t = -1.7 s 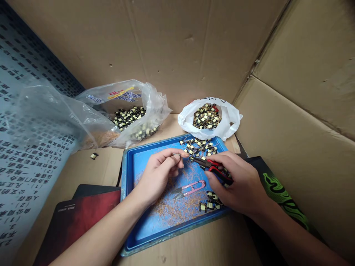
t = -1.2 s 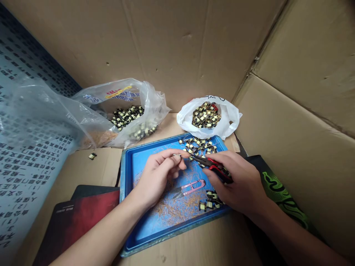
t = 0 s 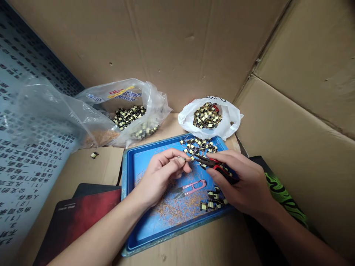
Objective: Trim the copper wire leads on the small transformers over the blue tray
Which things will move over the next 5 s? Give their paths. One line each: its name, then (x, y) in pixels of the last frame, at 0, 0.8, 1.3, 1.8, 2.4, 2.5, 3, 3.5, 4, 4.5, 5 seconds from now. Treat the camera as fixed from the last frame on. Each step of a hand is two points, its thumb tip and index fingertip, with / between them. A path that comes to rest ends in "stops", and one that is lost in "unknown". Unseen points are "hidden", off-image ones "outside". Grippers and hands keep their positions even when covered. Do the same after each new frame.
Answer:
red and black pliers: (216, 166) (218, 164) (216, 167) (216, 169) (215, 168) (216, 167) (217, 160) (222, 155) stops
pink thread snips: (190, 188) (190, 188) (190, 188) (190, 188) (190, 188) (190, 188) (190, 188) (190, 188) (217, 177) (215, 164) (214, 169)
small yellow and black transformer: (181, 158) (184, 159) (182, 158) (184, 160) (189, 166) (189, 166) (189, 160) (191, 161) (191, 160) (195, 164) (196, 166)
left hand: (187, 159)/(190, 161) (188, 160)/(194, 162) (185, 159)/(191, 161) (187, 160)/(193, 163) (193, 166)/(198, 172) (194, 168)/(198, 174) (192, 163)/(199, 158) (193, 165)/(199, 154) (194, 163)/(201, 158) (199, 168)/(198, 163) (200, 170)/(199, 164)
right hand: (212, 170)/(208, 160) (212, 169)/(209, 158) (211, 172)/(208, 161) (211, 174)/(207, 163) (210, 168)/(207, 161) (213, 165)/(210, 158) (213, 161)/(212, 154) (195, 189)/(193, 184) (216, 180)/(210, 176) (212, 167)/(208, 165) (210, 169)/(198, 168)

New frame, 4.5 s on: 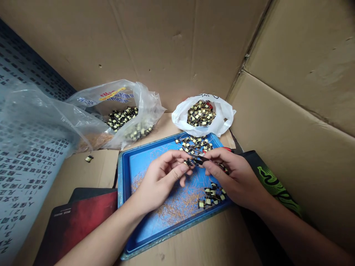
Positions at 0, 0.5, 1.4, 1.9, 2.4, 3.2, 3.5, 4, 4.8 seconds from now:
pink thread snips: (207, 161) (206, 166) (206, 167) (214, 157) (203, 160) (196, 185) (191, 184) stops
small yellow and black transformer: hidden hidden hidden hidden hidden (178, 147) (194, 164) (194, 169) (195, 170)
left hand: (192, 166)/(191, 161) (193, 168)/(193, 162) (194, 168)/(194, 163) (184, 161)/(191, 161) unknown
right hand: (205, 164)/(201, 163) (203, 167)/(191, 166) (205, 169)/(196, 167) (215, 160)/(205, 158) (203, 169)/(193, 164) (197, 192)/(185, 178) (194, 174)/(191, 155) (192, 175)/(193, 164) (200, 175)/(200, 166)

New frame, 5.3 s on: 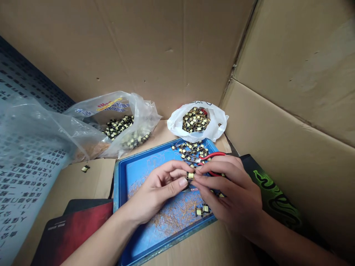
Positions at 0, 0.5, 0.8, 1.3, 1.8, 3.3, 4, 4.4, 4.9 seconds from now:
small yellow and black transformer: (190, 176) (190, 174) (190, 175) (191, 174) (192, 185) (194, 197) (185, 187) (184, 189) (185, 190)
left hand: (188, 181)/(193, 173) (190, 178)/(188, 172) (191, 180)/(188, 175) (184, 173)/(188, 177) (196, 189)/(191, 204) (199, 204)/(183, 215) (188, 193)/(185, 205) (186, 192)/(184, 205) (187, 191)/(182, 207)
right hand: (200, 179)/(198, 181) (199, 183)/(197, 185) (203, 186)/(198, 169) (197, 177)/(190, 170) (195, 186)/(197, 190) (197, 199)/(205, 207) (189, 190)/(194, 200) (186, 188)/(188, 198) (186, 195)/(192, 199)

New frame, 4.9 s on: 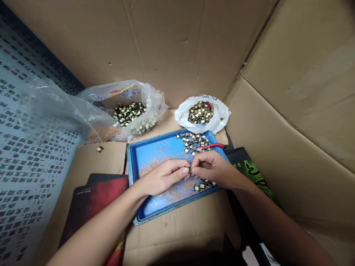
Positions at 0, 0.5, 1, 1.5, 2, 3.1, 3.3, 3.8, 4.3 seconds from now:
red and black pliers: (209, 148) (209, 148) (209, 148) (206, 151) (203, 155) (203, 155) (201, 156) (201, 155) (203, 152)
small yellow and black transformer: (190, 170) (188, 170) (186, 168) (178, 154) (178, 150) stops
left hand: (192, 170)/(186, 182) (191, 171)/(183, 182) (187, 168)/(181, 179) (179, 155)/(180, 165) (177, 151)/(181, 159) (180, 151)/(182, 160) stops
right hand: (190, 173)/(194, 176) (191, 171)/(194, 177) (194, 165)/(193, 168) (208, 157)/(205, 146) (204, 160)/(201, 158) (198, 159)/(194, 159) (198, 159)/(195, 162) (197, 160)/(190, 155) (199, 154)/(194, 154)

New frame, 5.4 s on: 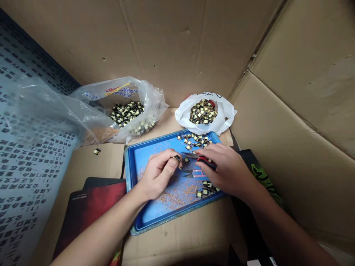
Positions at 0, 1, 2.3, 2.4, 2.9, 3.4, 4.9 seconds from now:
small yellow and black transformer: (177, 157) (189, 163) (190, 163) (190, 162) (183, 156) (181, 154) (172, 153)
left hand: (179, 163)/(180, 171) (188, 165)/(195, 171) (195, 168)/(193, 166) (195, 168)/(195, 168) (183, 156)/(191, 161) (181, 152)/(187, 153) (178, 153)/(182, 154)
right hand: (199, 161)/(197, 156) (188, 166)/(195, 171) (195, 161)/(192, 162) (195, 161)/(193, 161) (200, 166)/(196, 165) (200, 169)/(197, 163) (193, 163)/(194, 153)

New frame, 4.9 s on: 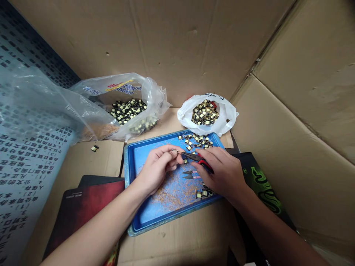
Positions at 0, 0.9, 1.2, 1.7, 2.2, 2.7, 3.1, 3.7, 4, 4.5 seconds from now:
red and black pliers: (201, 160) (201, 161) (201, 161) (202, 161) (207, 157) (202, 161) (202, 160) (202, 161) (209, 156) (207, 160)
small yellow and black transformer: (174, 152) (177, 156) (179, 159) (177, 156) (176, 155) (176, 155) stops
left hand: (180, 152)/(184, 154) (181, 158)/(187, 161) (183, 160)/(188, 164) (182, 157)/(187, 162) (180, 156)/(185, 160) (180, 156)/(186, 160) (180, 156)/(186, 158) (181, 156)/(187, 159) stops
right hand: (194, 163)/(195, 153) (195, 163)/(197, 153) (196, 162)/(198, 154) (196, 162)/(198, 154) (200, 160)/(200, 152) (196, 163)/(196, 154) (196, 163)/(196, 152) (196, 164)/(195, 155) (203, 156)/(204, 151) (200, 162)/(198, 153)

